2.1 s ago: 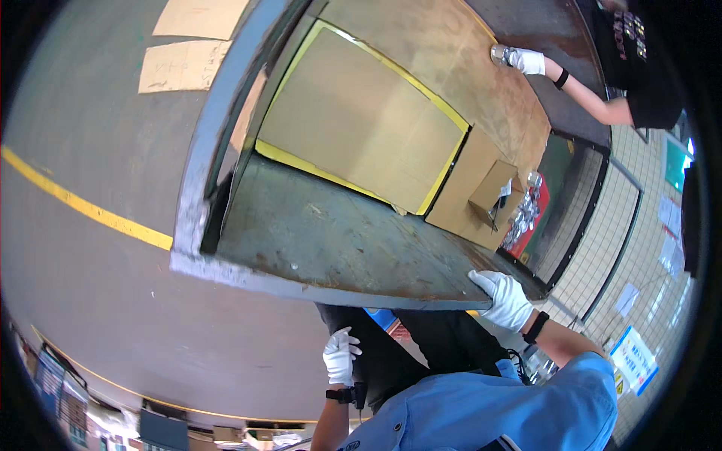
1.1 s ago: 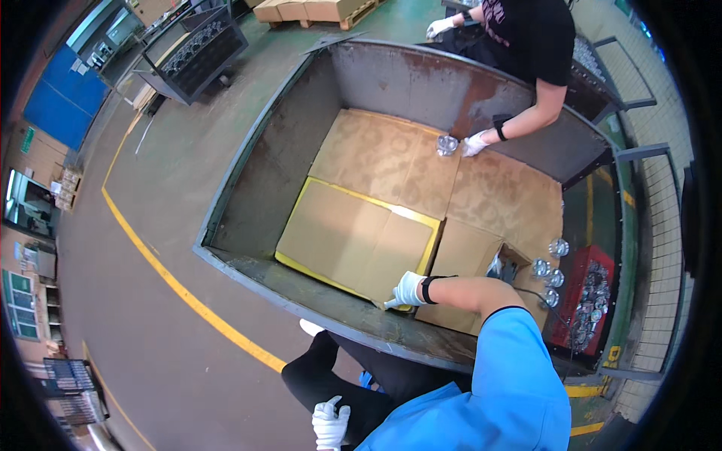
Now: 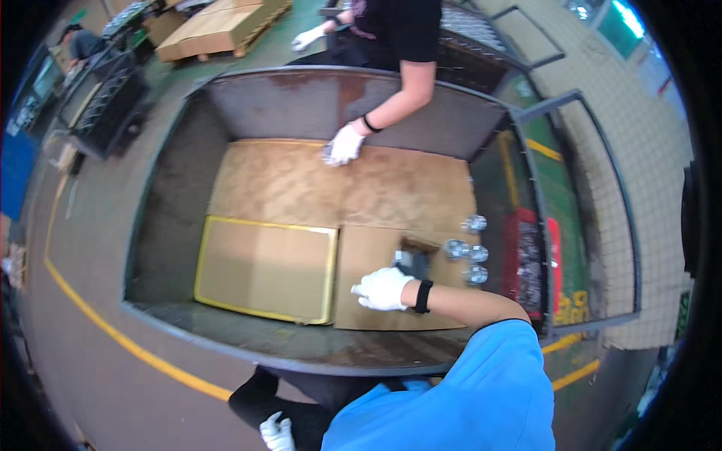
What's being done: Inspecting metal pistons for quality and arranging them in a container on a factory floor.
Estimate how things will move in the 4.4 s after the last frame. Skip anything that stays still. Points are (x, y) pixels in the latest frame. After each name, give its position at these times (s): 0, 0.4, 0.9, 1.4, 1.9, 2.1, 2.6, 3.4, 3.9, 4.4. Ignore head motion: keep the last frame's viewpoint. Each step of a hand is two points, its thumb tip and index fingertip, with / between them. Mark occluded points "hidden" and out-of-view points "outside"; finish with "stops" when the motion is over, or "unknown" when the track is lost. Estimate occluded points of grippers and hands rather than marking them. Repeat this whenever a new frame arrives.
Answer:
shiny metal piston: (476, 275) (476, 275) (476, 275) (453, 275) (397, 275) (285, 418) outside outside outside outside
left hand: (288, 420)/(280, 414) (286, 416)/(278, 410) (282, 416)/(275, 411) (284, 423)/(275, 418) (306, 417)/(298, 403) (309, 435)/(294, 413) outside/(255, 448) outside/(259, 435) outside/(269, 445) outside/(270, 433)
right hand: (366, 297)/(368, 292) (440, 253)/(446, 236) (446, 321)/(453, 323) (461, 287)/(465, 285) (407, 282)/(405, 280) (326, 400)/(320, 398) outside outside (314, 298)/(314, 287) (394, 279)/(403, 280)

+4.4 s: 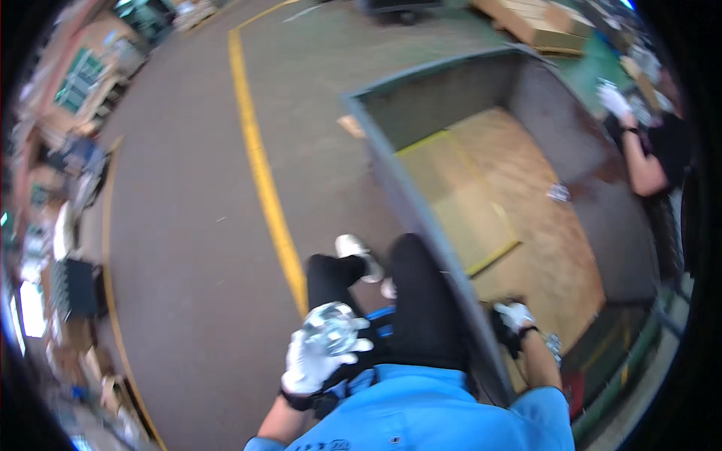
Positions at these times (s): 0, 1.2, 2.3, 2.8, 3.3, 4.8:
shiny metal piston: (332, 329) (301, 321) (282, 317) (303, 321) (307, 322) (386, 300)
flat metal file: hidden (359, 329) (343, 333) (514, 274) hidden hidden
left hand: (309, 322)/(358, 305) (286, 310)/(315, 300) (265, 307)/(298, 295) (284, 301)/(314, 295) (295, 303)/(318, 297) (315, 314)/(364, 278)
right hand: (515, 315)/(515, 323) (369, 381)/(342, 360) (356, 380)/(326, 362) (522, 331)/(511, 317) (514, 335)/(516, 331) (413, 290)/(398, 295)

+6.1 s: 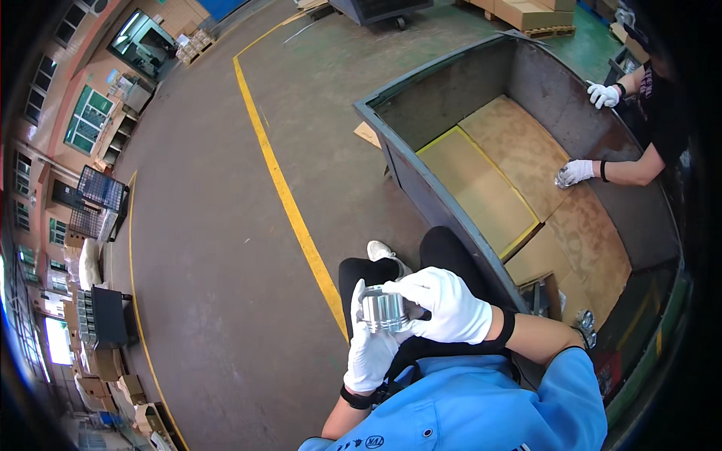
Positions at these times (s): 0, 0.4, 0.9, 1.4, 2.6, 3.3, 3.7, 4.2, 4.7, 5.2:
shiny metal piston: (384, 311) (381, 321) (385, 317) (390, 325) (388, 325) (387, 323) (369, 334) (381, 329) (382, 329) (388, 329)
left hand: (361, 326)/(364, 283) (414, 341)/(341, 300) (383, 331)/(363, 290) (397, 334)/(374, 295) (399, 336)/(365, 311) (401, 358)/(367, 283) (362, 349)/(352, 296) (404, 342)/(347, 303) (398, 358)/(351, 303) (406, 362)/(365, 293)
right hand: (402, 321)/(392, 286) (403, 327)/(387, 285) (396, 336)/(390, 290) (409, 329)/(392, 301) (407, 328)/(387, 289) (407, 321)/(390, 304) (399, 362)/(385, 317) (400, 345)/(392, 293) (401, 339)/(407, 303) (413, 346)/(416, 332)

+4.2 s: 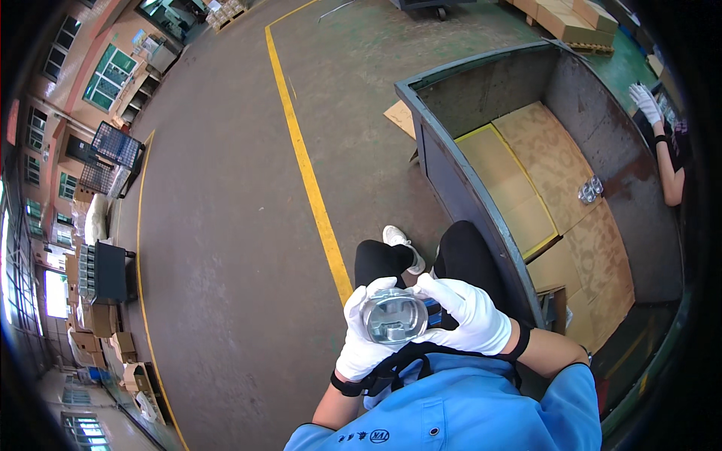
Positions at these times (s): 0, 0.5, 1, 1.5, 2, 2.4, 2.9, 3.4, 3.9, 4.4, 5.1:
shiny metal piston: (394, 318) (395, 317) (401, 318) (520, 228) (480, 262) (484, 252) (487, 254) (487, 254) hidden hidden hidden
shiny metal piston: (586, 358) (586, 358) (586, 358) (586, 358) (586, 358) (586, 358) (575, 371) (606, 291) (539, 250) (405, 329) (405, 322)
left hand: (419, 334)/(368, 287) (411, 350)/(371, 287) (419, 356)/(387, 278) (387, 301)/(388, 295) (373, 291)/(377, 290) (375, 284)/(377, 285) (387, 280)/(387, 282) (396, 287)/(394, 280) (410, 320)/(415, 294) (415, 336)/(415, 288) (421, 331)/(397, 292)
right hand: (418, 337)/(420, 282) (419, 331)/(433, 294) (431, 340)/(436, 325) (521, 230)/(526, 238) (494, 269)/(493, 271) (513, 258)/(509, 254) (571, 363)/(568, 365) (610, 293)/(607, 285) (555, 238)/(534, 223) (434, 320)/(419, 313) (413, 340)/(407, 283)

